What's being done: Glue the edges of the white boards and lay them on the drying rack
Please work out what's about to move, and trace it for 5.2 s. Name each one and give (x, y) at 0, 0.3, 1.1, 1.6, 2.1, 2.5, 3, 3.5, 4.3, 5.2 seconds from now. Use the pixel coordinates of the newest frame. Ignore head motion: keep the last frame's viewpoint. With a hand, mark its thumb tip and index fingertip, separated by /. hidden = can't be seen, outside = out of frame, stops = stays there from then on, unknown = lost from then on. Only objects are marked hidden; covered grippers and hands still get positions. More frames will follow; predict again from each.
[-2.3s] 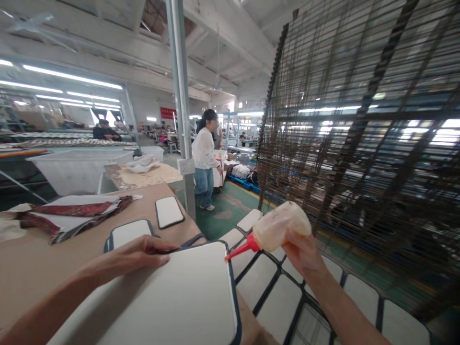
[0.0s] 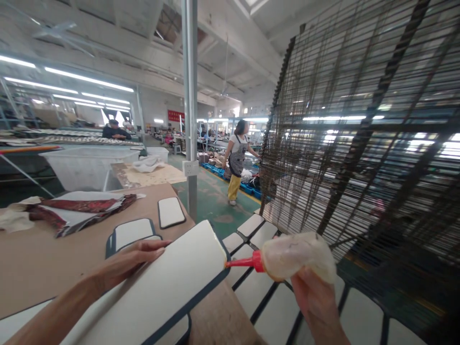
glue squeeze bottle with red nozzle: (291, 257) (290, 254) (280, 249) (276, 253) (278, 260) (278, 265) (277, 271) (271, 279) (270, 232) hidden
white board with dark edging: (160, 290) (172, 281) (182, 275) (185, 275) (185, 277) (186, 278) (188, 274) (191, 267) (206, 266) (232, 270)
left hand: (167, 251)/(176, 244) (172, 252)/(180, 244) (184, 250)/(189, 243) (188, 244)/(191, 239) unknown
right hand: (301, 260)/(303, 232) (298, 256)/(304, 238) (289, 251)/(296, 235) (285, 256)/(291, 238) (287, 264)/(293, 244) (287, 268)/(293, 246) (287, 275)/(291, 250) (278, 287)/(280, 255) (280, 234)/(287, 220) unknown

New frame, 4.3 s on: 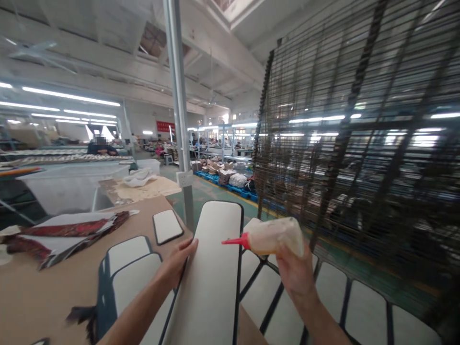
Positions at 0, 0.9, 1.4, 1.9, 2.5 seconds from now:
glue squeeze bottle with red nozzle: (271, 237) hidden hidden (300, 257) (281, 252)
white board with dark edging: (211, 280) (237, 280) (245, 285) (232, 285) (215, 279)
left hand: (203, 239)/(203, 236) (235, 260)/(230, 245) (244, 266)/(239, 252) (232, 262)/(232, 249) (212, 255)/(213, 245)

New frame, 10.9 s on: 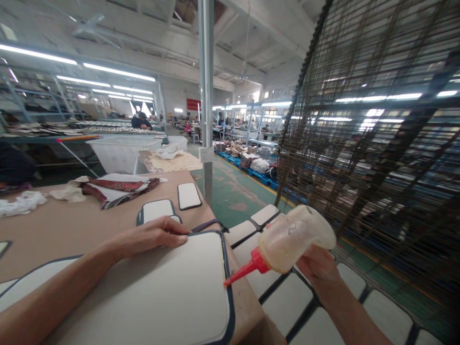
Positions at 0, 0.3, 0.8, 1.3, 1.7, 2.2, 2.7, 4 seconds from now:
glue squeeze bottle with red nozzle: (292, 239) (294, 241) (293, 243) (288, 236) (278, 223) (255, 217) (236, 222) (229, 246)
white board with dark edging: (140, 295) (144, 292) (160, 273) (172, 259) (179, 251) (173, 249) (164, 256) hidden
right hand: (301, 242)/(287, 212) (302, 245)/(289, 215) (301, 245)/(291, 218) (296, 239)/(298, 219) (284, 224)/(292, 210) (259, 217)/(268, 204) (241, 222)/(248, 208) (234, 245)/(238, 231)

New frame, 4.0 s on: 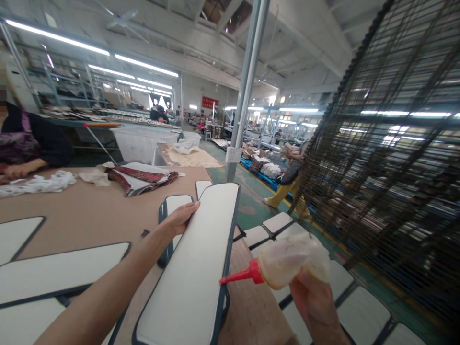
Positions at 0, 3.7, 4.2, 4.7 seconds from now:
glue squeeze bottle with red nozzle: (289, 261) hidden (238, 254) (272, 243)
white board with dark edging: hidden (207, 221) (204, 227) (201, 233)

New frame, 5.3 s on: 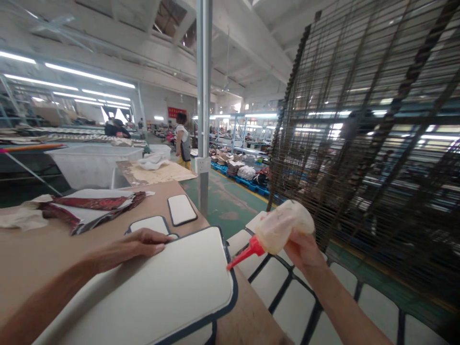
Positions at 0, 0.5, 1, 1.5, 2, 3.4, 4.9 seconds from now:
glue squeeze bottle with red nozzle: (280, 227) (287, 235) (290, 240) (291, 242) (289, 247) (264, 263) (260, 276)
white board with dark edging: (155, 287) (148, 295) (148, 293) (154, 284) (170, 276) (166, 291) (172, 264)
left hand: (166, 246)/(171, 240) (163, 248)/(171, 242) (161, 249)/(173, 242) (163, 245)/(173, 241) (168, 248)/(176, 240) (177, 244)/(181, 243) (172, 226)/(171, 226)
right hand: (288, 228)/(286, 206) (292, 239)/(290, 212) (299, 242)/(288, 216) (301, 246)/(301, 229) (297, 249)/(303, 234) (272, 264)/(273, 248) (267, 278)/(261, 262)

